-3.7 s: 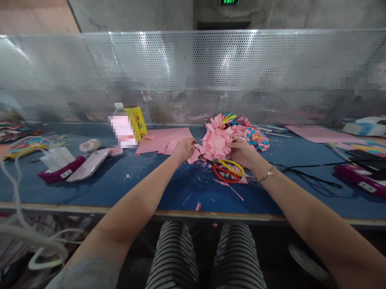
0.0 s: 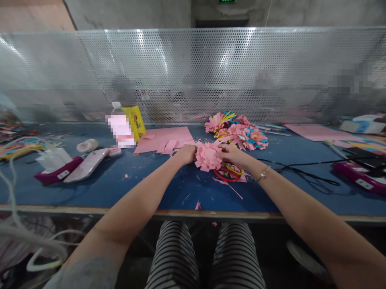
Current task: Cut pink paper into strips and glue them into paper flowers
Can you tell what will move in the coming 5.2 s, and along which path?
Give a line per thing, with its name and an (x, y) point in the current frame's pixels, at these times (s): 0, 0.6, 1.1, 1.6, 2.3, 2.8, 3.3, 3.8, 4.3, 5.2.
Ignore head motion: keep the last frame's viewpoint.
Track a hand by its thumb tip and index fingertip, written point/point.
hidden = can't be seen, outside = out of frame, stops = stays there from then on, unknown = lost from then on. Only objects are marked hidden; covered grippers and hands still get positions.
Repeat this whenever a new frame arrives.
pink paper flower: (209, 157) (212, 153) (218, 140) (203, 166) stops
pink paper strip: hidden hidden hidden hidden (186, 148) (205, 142) (211, 148) (213, 150) (203, 136) (202, 141)
left hand: (193, 158)/(196, 155) (193, 153)/(197, 152) (188, 151)/(187, 151) (182, 156)/(188, 152) (179, 142)/(183, 141) (196, 139)/(201, 138) (188, 138)/(193, 136) (208, 150)/(209, 150) (197, 140)/(196, 143) (196, 144)/(198, 144)
right hand: (216, 156)/(214, 150) (219, 150)/(220, 145) (229, 140)/(232, 139) (214, 161)/(212, 156) (214, 161)/(211, 158) (216, 149)/(215, 138) (222, 142)/(224, 145) (220, 146)/(219, 145) (224, 161)/(224, 163) (236, 152)/(236, 150)

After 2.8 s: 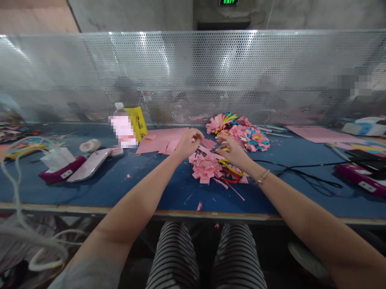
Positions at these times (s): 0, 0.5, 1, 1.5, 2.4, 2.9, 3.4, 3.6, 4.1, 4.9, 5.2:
pink paper strip: (206, 143) (211, 149) (213, 151) (204, 137) (203, 142) (204, 142) (205, 142) (205, 143) (205, 147) (205, 150) (205, 151)
left hand: (197, 140)/(202, 139) (189, 138)/(194, 137) (209, 151)/(210, 151) (198, 141)/(197, 144) (196, 145)/(199, 145) (197, 145)/(199, 145) (198, 145)/(200, 145) (198, 145)/(200, 146) (200, 148)/(201, 149) stops
right hand: (217, 150)/(216, 139) (223, 143)/(225, 146) (220, 147)/(219, 146) (225, 162)/(224, 164) (237, 153)/(237, 151) (239, 157)/(236, 157) (236, 153)/(230, 148) (233, 153)/(228, 147) (225, 154)/(228, 144) (224, 155)/(229, 146) (224, 156)/(229, 149)

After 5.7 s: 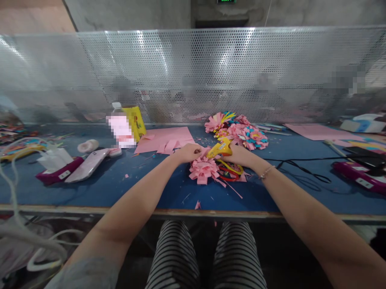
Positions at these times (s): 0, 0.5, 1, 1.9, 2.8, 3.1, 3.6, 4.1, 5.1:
pink paper strip: (204, 153) (203, 152) (201, 146) (200, 145) (202, 148) (205, 149) (205, 148) (203, 145) (208, 137)
yellow hot glue gun: (221, 149) (220, 150) (221, 149) (223, 144) (227, 138) (230, 137) (230, 137) (231, 136) (221, 149)
left hand: (200, 154)/(199, 157) (200, 154)/(200, 157) (195, 148)/(196, 149) (195, 148)/(195, 149) (197, 149)/(197, 149) (201, 150)/(201, 150) (201, 148)/(201, 149) (200, 145)/(199, 146) (207, 142)/(203, 141)
right hand: (219, 158)/(224, 150) (219, 158)/(222, 152) (219, 157)/(222, 152) (224, 154)/(225, 148) (228, 147)/(231, 140) (231, 147)/(233, 140) (232, 147)/(234, 140) (233, 146)/(233, 139) (221, 150)/(216, 142)

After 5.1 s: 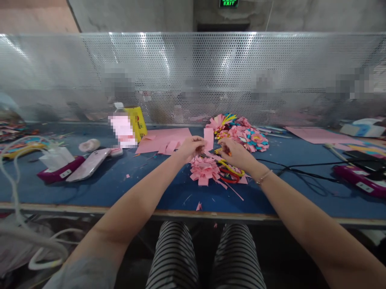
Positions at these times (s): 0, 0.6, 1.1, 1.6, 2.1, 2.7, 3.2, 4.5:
pink paper strip: (209, 139) (212, 143) (211, 144) (213, 143) (214, 144) (214, 149) (213, 146) (211, 146)
left hand: (208, 143)/(204, 142) (211, 149)/(208, 146) (211, 148)/(206, 145) (213, 149)/(208, 146) (214, 150)/(208, 148) (212, 155)/(210, 153) (213, 152)/(210, 150) (211, 148)/(207, 147)
right hand: (221, 152)/(217, 144) (218, 151)/(215, 152) (218, 152)/(215, 152) (218, 151)/(217, 152) (217, 151)/(217, 153) (216, 157)/(216, 157) (216, 154)/(217, 155) (215, 152)/(217, 154)

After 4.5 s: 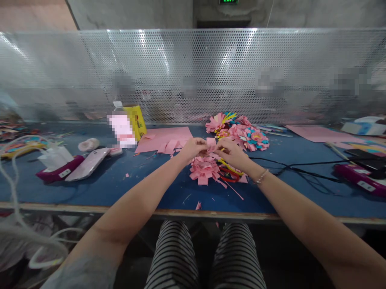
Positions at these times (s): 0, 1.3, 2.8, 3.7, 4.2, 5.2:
pink paper strip: (211, 144) (215, 145) (217, 143) (209, 139) (204, 138) (206, 141)
left hand: (210, 147)/(207, 146) (209, 151)/(211, 150) (216, 148)/(212, 148) (207, 142)/(204, 144) (202, 142)/(200, 143) (202, 144)/(200, 145)
right hand: (215, 151)/(217, 153) (219, 144)/(220, 146) (219, 143)/(224, 149) (225, 145)/(231, 152) (234, 152)/(236, 151) unknown

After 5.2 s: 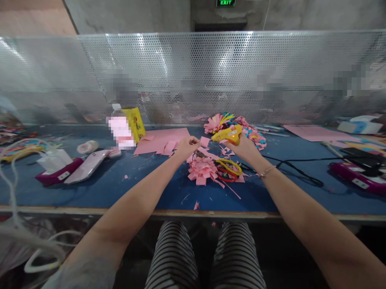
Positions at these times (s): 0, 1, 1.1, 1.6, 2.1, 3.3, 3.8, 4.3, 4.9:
pink paper strip: (204, 142) (206, 143) (206, 144) (206, 144) (206, 144) (205, 147) (207, 145) (211, 141) (212, 141)
yellow hot glue gun: hidden (227, 134) (228, 135) (228, 135) (227, 135) (228, 139) (226, 149) (220, 150) hidden
left hand: (201, 145)/(199, 146) (203, 145)/(200, 147) (203, 145)/(200, 147) (203, 145)/(200, 146) (203, 146)/(201, 147) (203, 147)/(201, 149) (205, 147)/(202, 149) (209, 145)/(206, 145) (210, 146)/(207, 146)

